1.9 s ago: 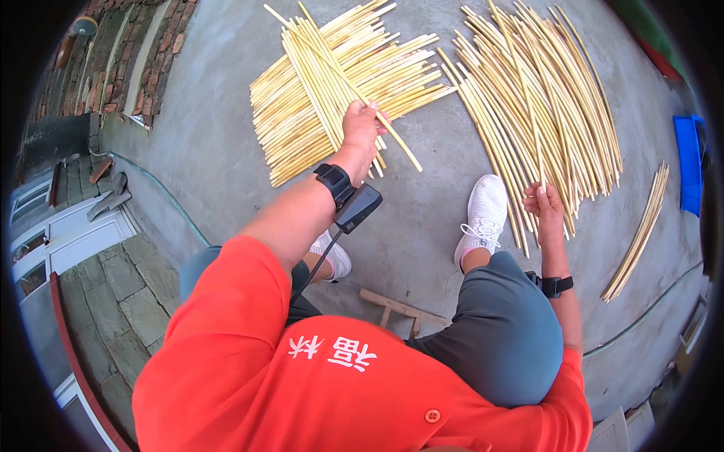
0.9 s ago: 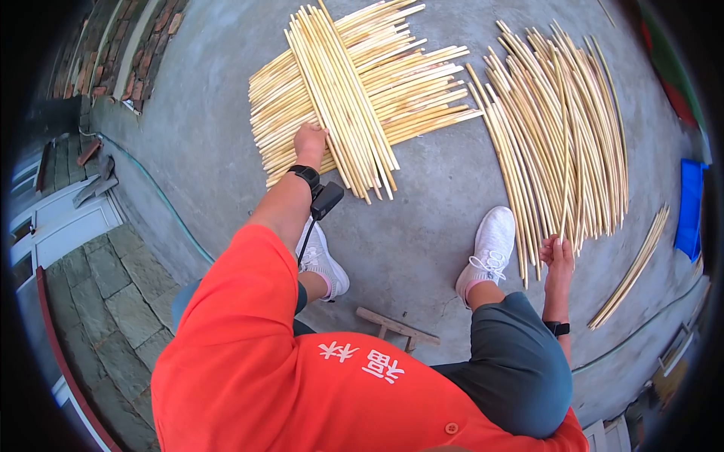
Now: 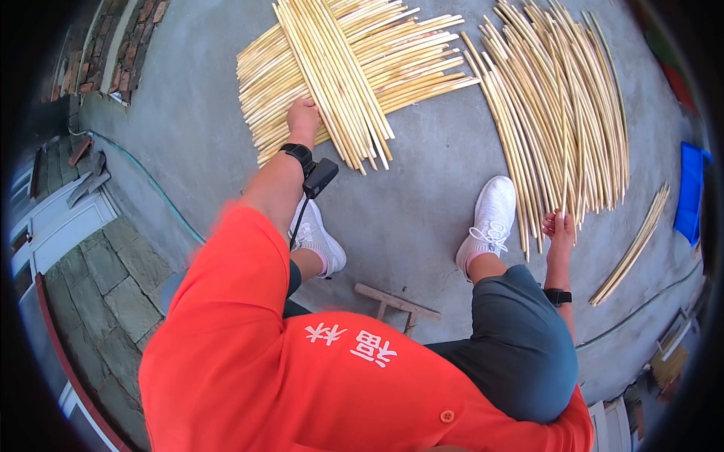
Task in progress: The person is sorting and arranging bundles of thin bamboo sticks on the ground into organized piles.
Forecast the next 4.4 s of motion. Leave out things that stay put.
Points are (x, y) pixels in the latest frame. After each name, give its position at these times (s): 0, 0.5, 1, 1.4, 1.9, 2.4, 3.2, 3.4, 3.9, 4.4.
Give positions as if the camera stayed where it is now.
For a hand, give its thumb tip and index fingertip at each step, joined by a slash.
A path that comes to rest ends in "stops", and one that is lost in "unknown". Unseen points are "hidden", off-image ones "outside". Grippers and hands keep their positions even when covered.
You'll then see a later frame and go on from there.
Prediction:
thin bamboo stick: (565, 116) (580, 130) (581, 129) (582, 159) (594, 171) (596, 169) (596, 169) (596, 169) hidden hidden
thin bamboo stick: hidden hidden hidden hidden (522, 147) (521, 143) (528, 154) (533, 147) (480, 117) (457, 114)
left hand: (315, 104)/(316, 102) (315, 103)/(306, 95) (320, 106)/(312, 95) (320, 104)/(316, 94) (319, 114)/(309, 96) (324, 114)/(314, 97) (322, 114)/(312, 99) (307, 108)/(300, 96) (495, 117)/(495, 119) (464, 101)/(461, 109)
right hand: (559, 213)/(555, 211) (566, 219)/(561, 217) (566, 218)/(561, 215) (567, 218)/(563, 215) (569, 218)/(573, 216) (537, 206)/(538, 203) (543, 207)/(537, 208) (551, 206)/(545, 206) (530, 195)/(521, 197) (521, 217)/(516, 219)

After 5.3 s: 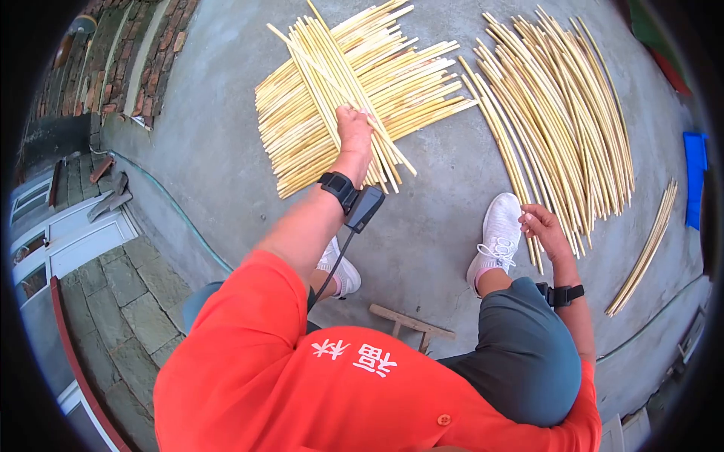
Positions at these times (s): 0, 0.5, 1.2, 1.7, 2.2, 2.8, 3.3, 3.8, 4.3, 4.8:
thin bamboo stick: (342, 96) (307, 120) (313, 116) (320, 122) (319, 121) (322, 123) (322, 123) (315, 118) stops
left hand: (363, 104)/(362, 101) (317, 141)/(319, 138) (325, 135)/(320, 134) (328, 133)/(322, 134) (326, 131)/(323, 132) (329, 134)/(326, 135) (326, 129)/(325, 132) (330, 133)/(325, 137) (327, 135)/(326, 137) (325, 136)/(326, 137)
right hand: (527, 214)/(521, 206) (528, 225)/(526, 219) (534, 224)/(533, 219) (536, 227)/(535, 222) (537, 230)/(536, 224) stops

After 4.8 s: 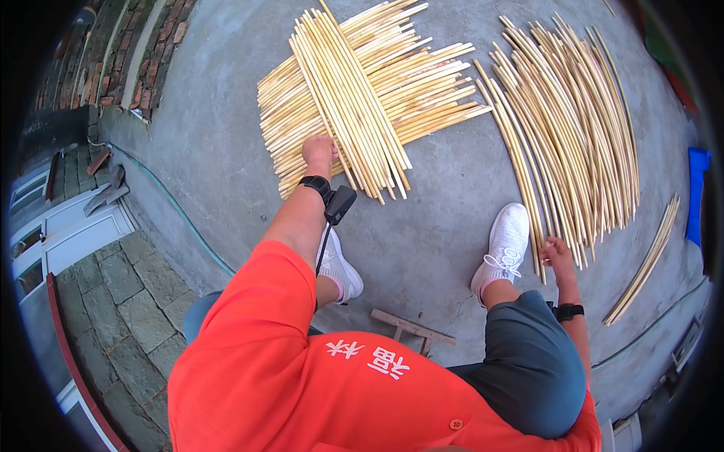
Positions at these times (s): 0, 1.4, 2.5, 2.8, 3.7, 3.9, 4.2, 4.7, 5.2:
thin bamboo stick: (529, 158) (529, 158) (529, 170) (532, 171) (524, 95) (430, 66) (288, 100) (314, 115) (315, 114)
left hand: (331, 136)/(332, 137) (341, 126)/(340, 121) (435, 217)/(456, 194) (434, 217)/(455, 194) (528, 200)/(529, 196) (459, 133)/(460, 131) (313, 134)/(313, 135) (331, 149)/(326, 151) (334, 148)/(325, 141)
right hand: (547, 242)/(546, 237) (561, 236)/(566, 234) (543, 220)/(544, 219) (555, 219)/(558, 217) (530, 177)/(531, 171) (536, 186)/(536, 173) (522, 241)/(526, 221) stops

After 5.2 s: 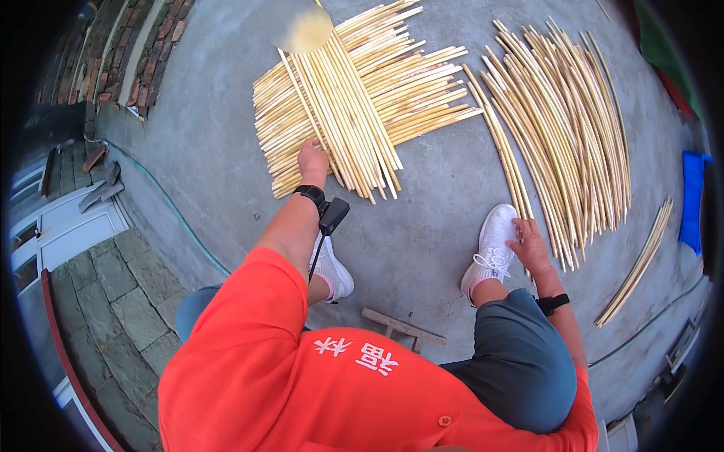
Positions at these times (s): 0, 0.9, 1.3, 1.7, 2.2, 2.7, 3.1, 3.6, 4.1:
thin bamboo stick: (309, 114) (315, 120) (312, 118) (314, 115) (333, 114) (333, 114) (333, 114) hidden hidden
left hand: (326, 148)/(318, 141) (328, 149)/(320, 141) (324, 151)/(319, 139) (317, 152)/(315, 142) (415, 165)/(422, 140) (428, 212)/(456, 186) stops
right hand: (510, 242)/(515, 220) (511, 240)/(515, 218) (512, 240)/(516, 220) (514, 238)/(518, 220) (567, 208)/(582, 193) (545, 216)/(557, 199) (562, 208)/(566, 190) (568, 199)/(564, 195) (572, 191)/(570, 189)

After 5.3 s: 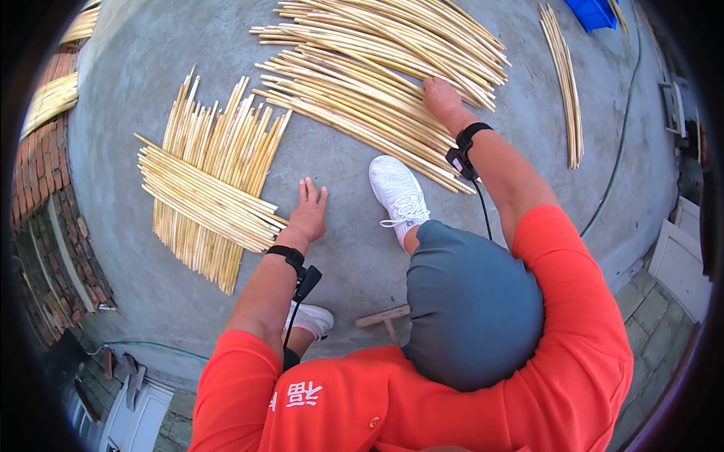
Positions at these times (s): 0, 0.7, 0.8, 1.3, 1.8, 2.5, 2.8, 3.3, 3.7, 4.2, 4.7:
pair of bamboo sticks: (379, 56) (404, 37) (397, 40) (398, 38) (383, 40) (273, 117) (242, 142) (234, 153) (193, 169) (200, 170) (206, 171)
right hand: (428, 89)/(426, 84) (438, 77)/(440, 71) (435, 79)/(438, 73) (431, 77)/(433, 73) (429, 84)/(431, 79) (351, 168)/(361, 170) (343, 188)/(351, 189) (341, 195)/(347, 197) (373, 188)/(374, 187) (380, 186)/(381, 184) (383, 185)/(382, 183)

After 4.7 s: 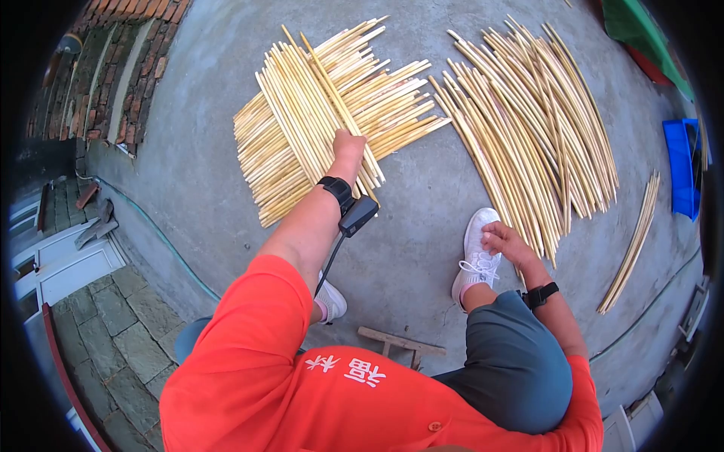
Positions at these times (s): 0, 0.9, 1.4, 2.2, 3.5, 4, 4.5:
pair of bamboo sticks: (340, 107) (355, 110) (342, 104) (336, 104) (347, 110) stops
small bunch of bamboo sticks: (560, 145) (560, 145) (560, 145) (560, 145) (562, 129) (535, 139) (537, 136)
left hand: (365, 135)/(355, 134) (350, 137)/(347, 134) (377, 147)/(374, 122) (378, 147)/(360, 125) (412, 202)/(422, 164) (405, 208)/(421, 165) (405, 208)/(421, 165)
right hand: (486, 233)/(483, 231) (488, 233)/(483, 230) (488, 234)/(484, 229) (489, 233)/(484, 229) (562, 180)/(573, 171) (547, 199)/(545, 185) (540, 190)/(551, 170)

